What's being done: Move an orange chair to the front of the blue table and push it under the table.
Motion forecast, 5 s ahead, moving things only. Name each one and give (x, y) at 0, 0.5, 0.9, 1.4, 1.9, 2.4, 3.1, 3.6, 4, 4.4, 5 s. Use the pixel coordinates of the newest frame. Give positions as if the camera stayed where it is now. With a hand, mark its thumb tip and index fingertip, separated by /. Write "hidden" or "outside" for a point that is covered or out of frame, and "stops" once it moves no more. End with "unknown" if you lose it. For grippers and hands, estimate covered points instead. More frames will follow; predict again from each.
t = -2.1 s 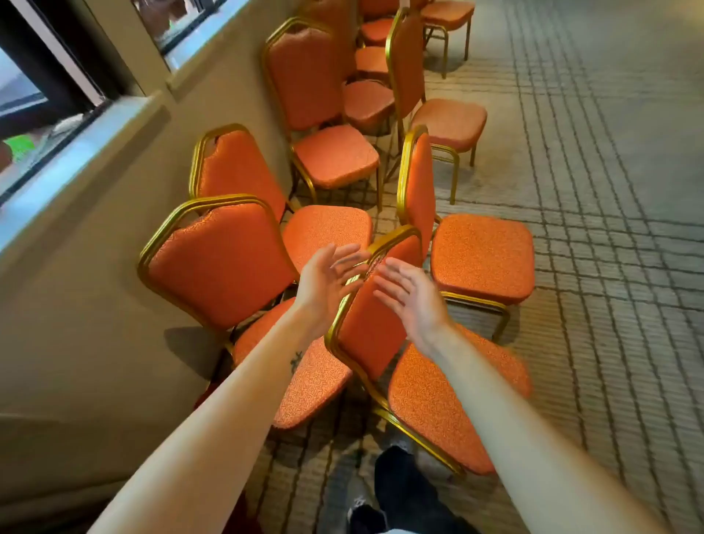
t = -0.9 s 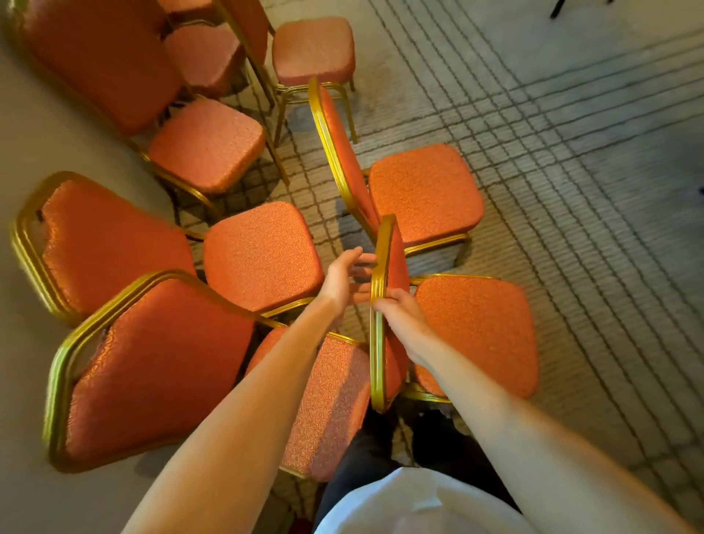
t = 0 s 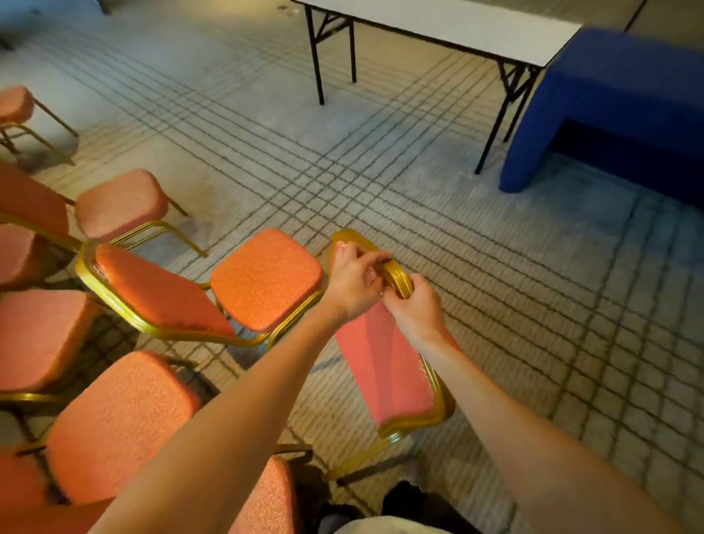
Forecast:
orange chair with gold frame: (387, 352) (436, 317) (432, 291) (433, 282) (466, 276) (508, 240) (556, 173) (604, 137) (623, 118) (644, 90) (668, 61)
left hand: (376, 278)/(389, 255) (455, 243)/(460, 227) (464, 224)/(457, 208) (440, 214)/(439, 208) (487, 202)/(478, 201) (538, 159)/(527, 160) (594, 102)/(588, 95) (643, 69)/(637, 61) (661, 54)/(654, 52) (679, 31)/(675, 26) (698, 11)/(693, 5)
right hand: (384, 289)/(391, 291) (458, 249)/(473, 255) (471, 218)/(483, 233) (465, 210)/(475, 215) (512, 203)/(523, 211) (563, 166)/(574, 178) (610, 120)/(630, 122) (660, 77)/(672, 84) (675, 58)/(690, 65) (693, 40)/outside outside

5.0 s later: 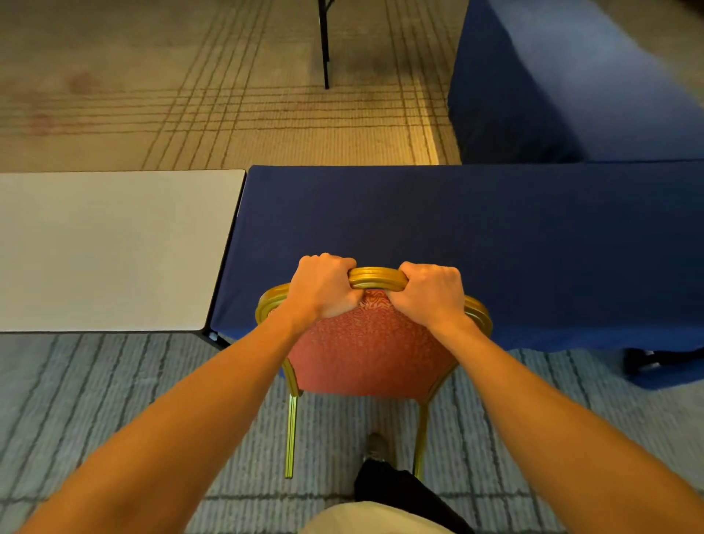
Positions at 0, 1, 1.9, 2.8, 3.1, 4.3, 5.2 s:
orange chair with gold frame: (368, 344) (344, 423) (345, 470) (347, 486) (346, 464) (343, 338) (363, 343)
left hand: (358, 287)/(342, 288) (342, 409)/(339, 395) outside/(336, 513) (309, 529)/(318, 527) (307, 512)/(315, 497) (313, 330)/(323, 328) (274, 344)/(297, 350)
right hand: (385, 282)/(407, 290) (350, 414)/(360, 397) outside/(350, 504) outside (369, 507)/(367, 504) (360, 328)/(359, 328) (312, 334)/(299, 350)

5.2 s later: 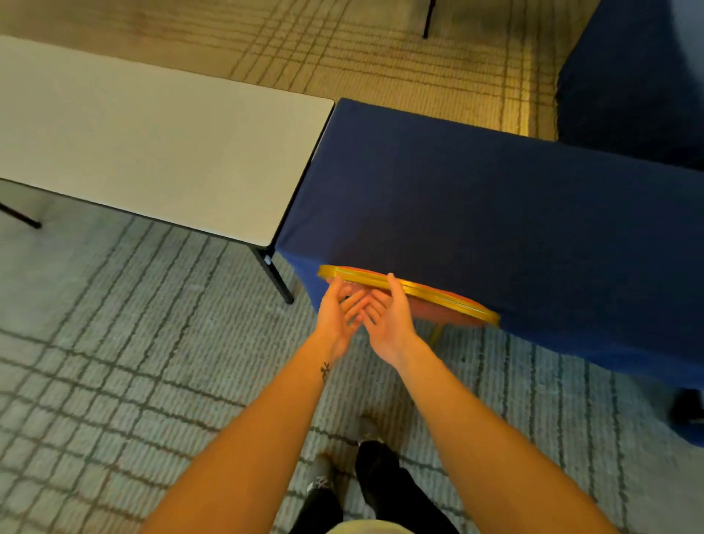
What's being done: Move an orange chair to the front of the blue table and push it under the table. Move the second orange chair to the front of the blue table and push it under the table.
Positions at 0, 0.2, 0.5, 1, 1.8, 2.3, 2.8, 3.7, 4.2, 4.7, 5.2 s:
left hand: (341, 276)/(358, 289) (278, 292)/(299, 297) (110, 397)/(150, 381) outside unknown
right hand: (383, 275)/(362, 288) (334, 285)/(322, 294) (190, 350)/(180, 362) outside outside unknown

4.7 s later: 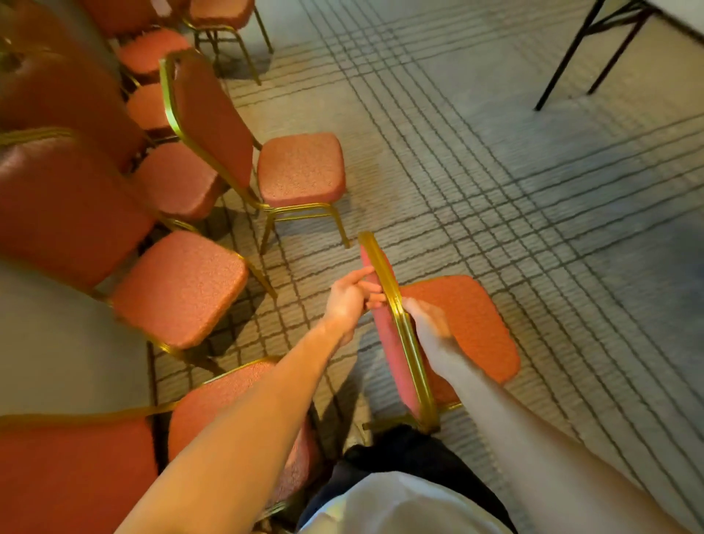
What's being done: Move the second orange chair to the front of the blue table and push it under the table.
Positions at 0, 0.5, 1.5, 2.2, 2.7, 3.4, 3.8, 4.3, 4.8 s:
orange chair with gold frame: (429, 336) (466, 326) (512, 323) (517, 328) (529, 325) (641, 340) outside outside outside
left hand: (363, 300)/(372, 277) (525, 239)/(540, 209) (632, 227)/(613, 212) (637, 225)/(614, 217) (676, 220)/(647, 209) outside outside outside outside
right hand: (401, 300)/(396, 318) (541, 260)/(551, 279) (653, 249)/(668, 263) (662, 260)/(668, 269) (700, 244)/outside outside outside outside outside

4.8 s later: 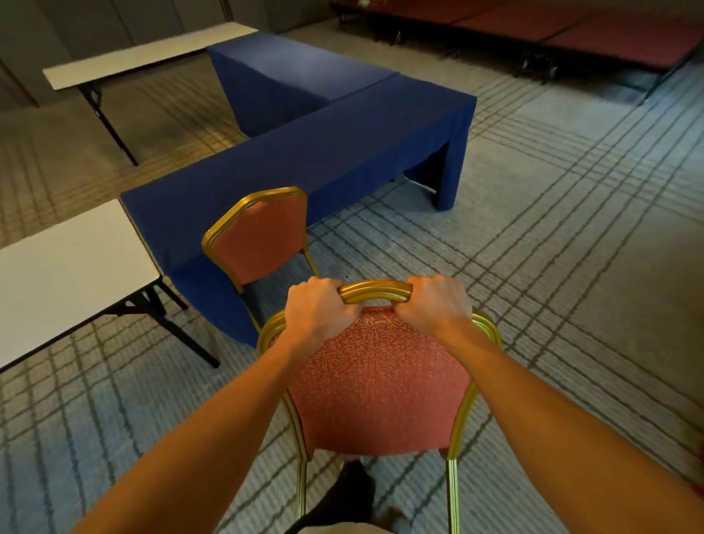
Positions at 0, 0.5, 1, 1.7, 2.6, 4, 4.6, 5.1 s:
orange chair with gold frame: (380, 380) (382, 257) (397, 189) (372, 146) (342, 120) (390, 156) (404, 177) (416, 183)
left hand: (366, 298)/(339, 308) (374, 204)/(354, 213) (380, 148)/(368, 156) (347, 119)/(342, 126) (320, 106)/(316, 113) (388, 145)/(375, 156) (421, 190)/(411, 190) (431, 199)/(428, 199)
right hand: (395, 297)/(412, 301) (396, 202)/(407, 205) (401, 145)/(411, 149) (363, 114)/(372, 115) (332, 100)/(340, 99) (388, 128)/(396, 142) (426, 167)/(428, 183) (439, 182)/(433, 191)

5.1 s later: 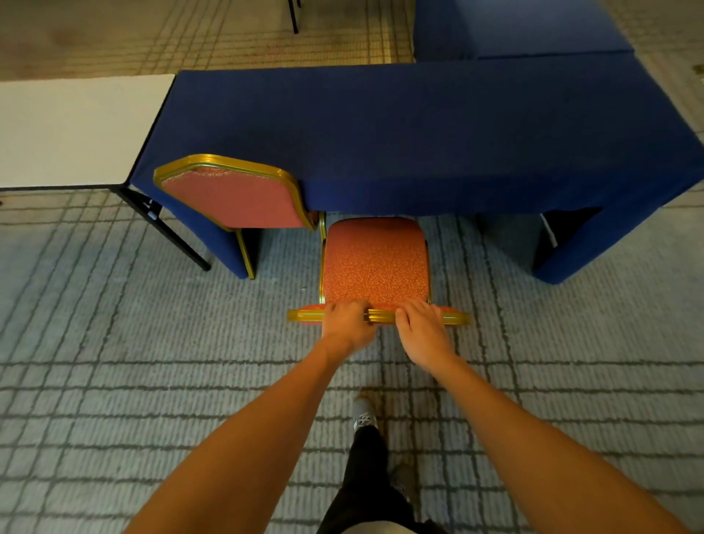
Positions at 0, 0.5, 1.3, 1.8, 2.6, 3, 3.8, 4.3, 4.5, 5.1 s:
orange chair with gold frame: (375, 281) (378, 289) (360, 239) (371, 206) (384, 171) (376, 174) (381, 170) (382, 177) stops
left hand: (371, 320)/(375, 313) (347, 306)/(359, 326) (339, 249)/(342, 250) (358, 201)/(361, 204) (373, 161)/(379, 161) (363, 166)/(372, 165) (366, 158)/(375, 160) (345, 150)/(366, 162) (310, 167)/(326, 173) (116, 441)/(135, 413)
right hand: (400, 307)/(394, 307) (400, 325)/(395, 333) (372, 250)/(370, 252) (390, 199)/(390, 204) (404, 157)/(400, 161) (394, 162)/(392, 168) (397, 157)/(394, 168) (370, 148)/(356, 168) (337, 164)/(326, 179) (143, 362)/(142, 385)

